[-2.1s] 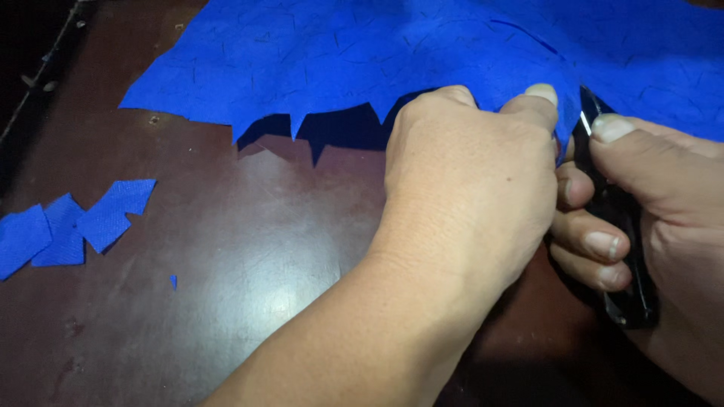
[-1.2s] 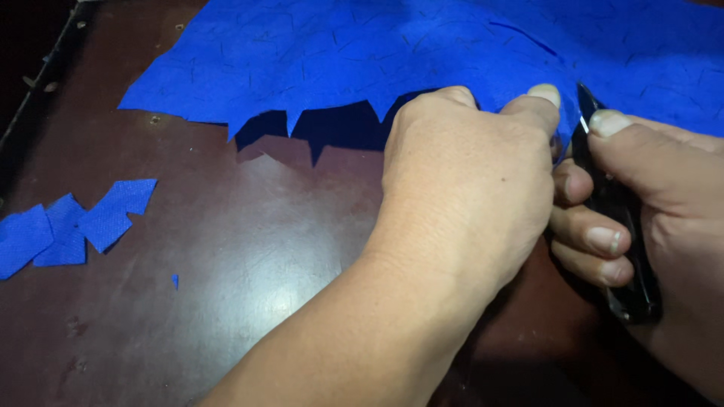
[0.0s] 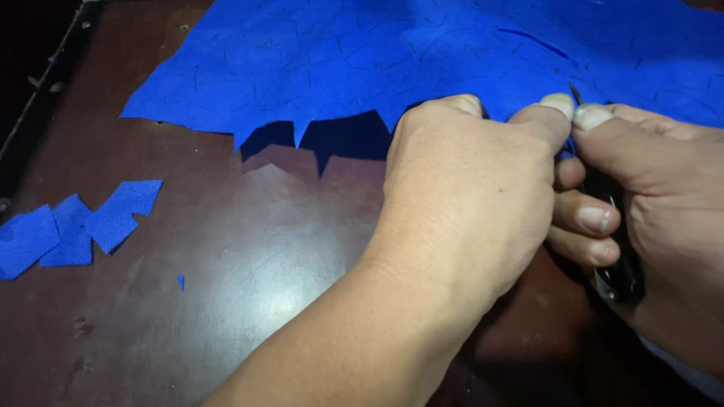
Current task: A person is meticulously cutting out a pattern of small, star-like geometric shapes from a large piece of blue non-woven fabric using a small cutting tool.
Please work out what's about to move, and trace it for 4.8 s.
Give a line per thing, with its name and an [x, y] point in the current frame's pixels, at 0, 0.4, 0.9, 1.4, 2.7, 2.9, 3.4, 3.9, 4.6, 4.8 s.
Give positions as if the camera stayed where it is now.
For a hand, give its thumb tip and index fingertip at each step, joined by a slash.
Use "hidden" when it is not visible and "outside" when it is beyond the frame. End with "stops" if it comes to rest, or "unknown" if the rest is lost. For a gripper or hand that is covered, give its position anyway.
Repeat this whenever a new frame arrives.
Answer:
large blue fabric sheet: [462, 54] [468, 44] [495, 30] [507, 43] [442, 46] [439, 48] [436, 43] [436, 47] [434, 45] [435, 41]
black thread snips: [603, 194] [635, 160] [670, 123] [654, 163] [579, 171] [574, 160] [562, 159] stops
left hand: [562, 100]/[512, 157] [506, 144]/[494, 139] [478, 119]/[458, 120] [456, 81]/[429, 117] [441, 84]/[406, 111] [456, 121]/[409, 120] [464, 120]/[460, 120] [463, 115]/[444, 124] [462, 125]/[442, 132] [460, 121]/[418, 126]
right hand: [572, 106]/[575, 160] [570, 241]/[538, 254] [653, 50]/[611, 74] [640, 89]/[600, 111] [525, 128]/[488, 181] [528, 114]/[488, 165] [501, 112]/[469, 165] [497, 112]/[473, 161] [497, 107]/[477, 157] [492, 114]/[477, 159]

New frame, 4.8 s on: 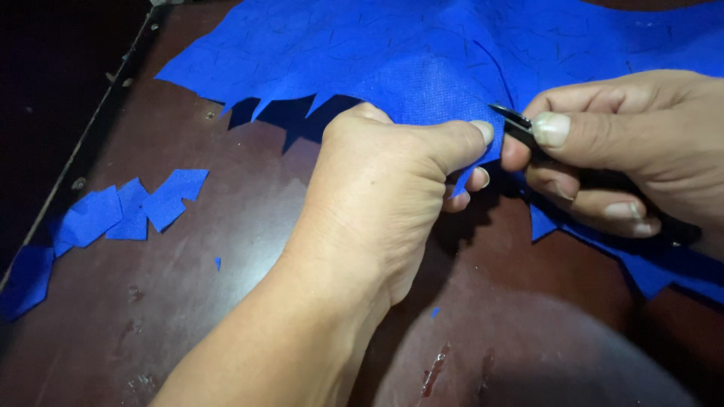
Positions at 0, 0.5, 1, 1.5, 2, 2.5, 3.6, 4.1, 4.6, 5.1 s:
large blue fabric sheet: [469, 51] [468, 55] [464, 57] [456, 54] [458, 52] [459, 54] [455, 60] [463, 62] [497, 61] [482, 64]
black thread snips: [595, 176] [592, 170] [604, 173] [577, 155] [573, 161] [569, 159] [624, 88] [581, 103] [617, 107] [575, 106]
left hand: [490, 131]/[447, 133] [500, 145]/[476, 153] [480, 122]/[421, 125] [496, 130]/[474, 134] [497, 133]/[474, 145] [499, 141]/[490, 151] [508, 124]/[477, 152] [478, 123]/[424, 125] [458, 126]/[406, 75] [437, 70]/[433, 115]
right hand: [526, 124]/[508, 168] [531, 116]/[505, 165] [545, 127]/[506, 176] [503, 99]/[538, 177] [503, 103]/[529, 168] [496, 101]/[526, 163] [593, 65]/[541, 125] [545, 40]/[515, 75] [579, 13]/[534, 76] [529, 55]/[497, 93]

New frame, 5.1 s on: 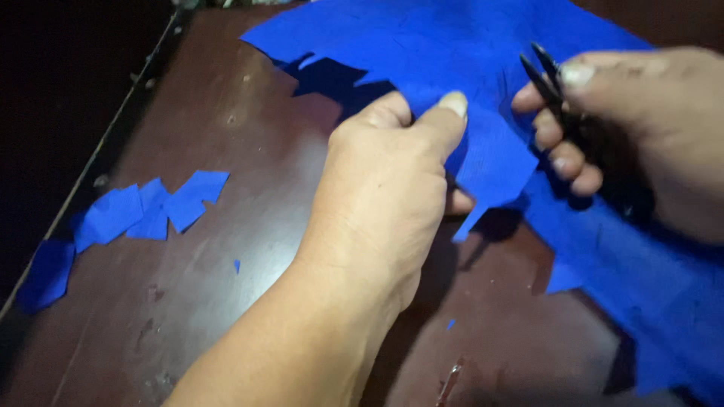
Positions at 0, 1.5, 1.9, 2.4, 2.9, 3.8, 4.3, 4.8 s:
large blue fabric sheet: [503, 90] [530, 95] [538, 111] [522, 115] [519, 115] [562, 86] [562, 136] [564, 139]
black thread snips: [586, 130] [607, 141] [610, 157] [605, 150] [606, 150] [603, 173] [570, 111] [602, 109]
left hand: [459, 93]/[455, 135] [460, 124]/[455, 107] [443, 117]/[451, 130] [493, 174]/[461, 145] [477, 187]/[481, 127] [469, 84]/[452, 102] [449, 102]/[441, 117] [499, 156]/[488, 160]
right hand: [544, 81]/[511, 114] [575, 108]/[519, 143] [569, 131]/[530, 183] [551, 123]/[523, 174] [554, 126]/[517, 177] [556, 119]/[542, 165] [581, 123]/[561, 143] [584, 120]/[598, 107]

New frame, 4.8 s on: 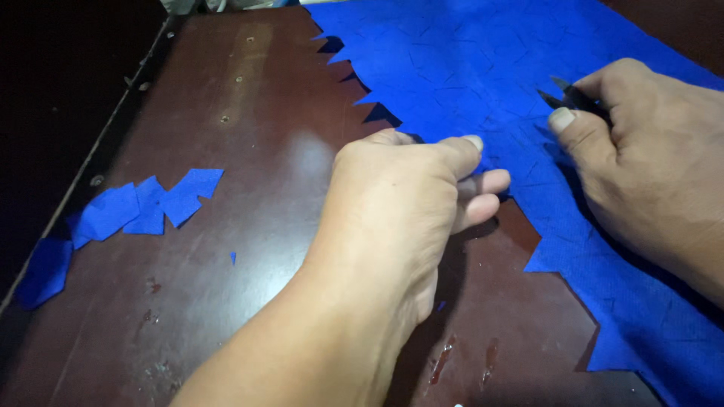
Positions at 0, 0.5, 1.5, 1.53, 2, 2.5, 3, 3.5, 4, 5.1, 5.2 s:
large blue fabric sheet: [537, 124] [556, 133] [510, 165] [510, 168] [519, 170] [517, 172] [526, 173] [532, 173] [538, 173] [546, 176] [547, 175]
black thread snips: [579, 99] [607, 73] [567, 129] [565, 128] [562, 126] [559, 128] [561, 126] [557, 128] [558, 131] [548, 132] [549, 133]
left hand: [478, 143]/[468, 148] [455, 162]/[428, 122] [433, 177]/[459, 137] [433, 178]/[460, 137] [447, 151]/[396, 127] [444, 151]/[447, 146] [464, 147]/[436, 116] [466, 150]/[459, 141] [467, 142]/[404, 126] [480, 148]/[464, 135] [477, 151]/[465, 139]
right hand: [562, 110]/[576, 98] [608, 86]/[604, 84] [519, 112]/[510, 167] [518, 110]/[509, 166] [519, 105]/[504, 157] [518, 109]/[499, 160] [520, 108]/[504, 155] [512, 114]/[496, 162] [508, 123]/[489, 163] [486, 121]/[477, 162] [484, 124]/[478, 163]

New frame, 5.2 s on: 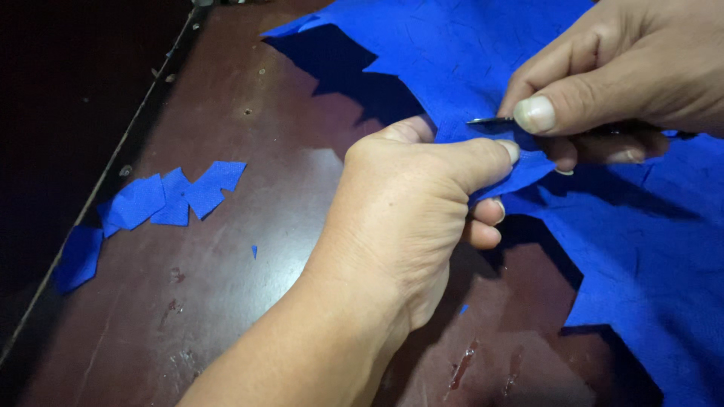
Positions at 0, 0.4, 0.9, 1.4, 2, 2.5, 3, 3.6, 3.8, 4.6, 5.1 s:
large blue fabric sheet: [588, 175] [589, 176] [587, 174] [592, 184] [600, 178] [525, 191] stops
black thread snips: [588, 130] [589, 133] [593, 124] [586, 127] [583, 131] [599, 137] [611, 115] [622, 112] [610, 116] [624, 91] [604, 121]
small blue fabric piece with a thin tail: hidden hidden hidden hidden [525, 167] [496, 131] [520, 90] [532, 68] [514, 63] [538, 62] [498, 57]
left hand: [513, 149]/[499, 135] [513, 156]/[503, 137] [469, 134]/[467, 165] [487, 129]/[483, 160] [490, 134]/[478, 166] [461, 136]/[441, 125] [510, 116]/[479, 81] [541, 63]/[509, 88] [508, 80]/[481, 69] [521, 87]/[488, 46] [497, 73]/[455, 101]
right hand: [517, 119]/[508, 160] [522, 121]/[508, 145] [526, 114]/[517, 159] [518, 111]/[503, 160] [509, 116]/[489, 156] [531, 104]/[524, 152] [579, 43]/[543, 72] [549, 96]/[570, 74] [581, 53]/[563, 76] [550, 94]/[585, 54] [590, 64]/[550, 52]

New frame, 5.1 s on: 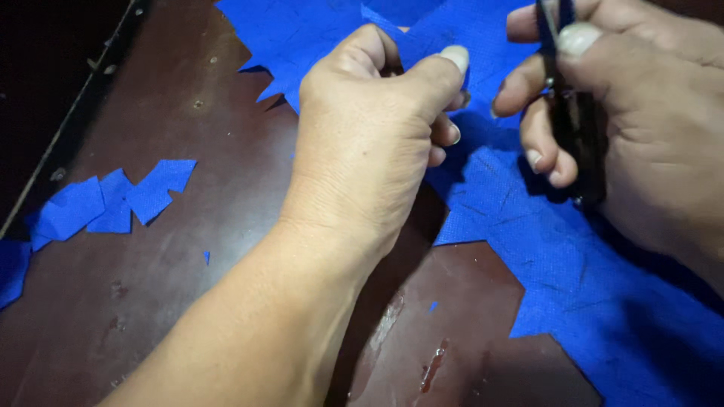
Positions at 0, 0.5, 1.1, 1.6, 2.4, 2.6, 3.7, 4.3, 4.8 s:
black thread snips: [571, 102] [546, 143] [553, 136] [548, 145] [551, 147] [552, 148] [558, 148] stops
small blue fabric piece with a thin tail: [458, 34] [457, 39] [459, 48] [457, 48] [464, 47] [463, 48] [473, 56] [477, 63] [484, 73]
left hand: [458, 51]/[415, 84] [456, 49]/[410, 79] [468, 66]/[442, 63] [468, 61]/[436, 67] [468, 75]/[451, 45] [469, 73]/[452, 45] [483, 78]/[460, 39] [495, 87]/[475, 73] [501, 108]/[479, 81]
right hand: [555, 40]/[514, 29] [523, 67]/[475, 98] [540, 63]/[502, 97] [513, 65]/[492, 101] [518, 63]/[515, 99] [516, 63]/[514, 99] [522, 60]/[520, 99] [519, 60]/[517, 99] [523, 57]/[521, 95]

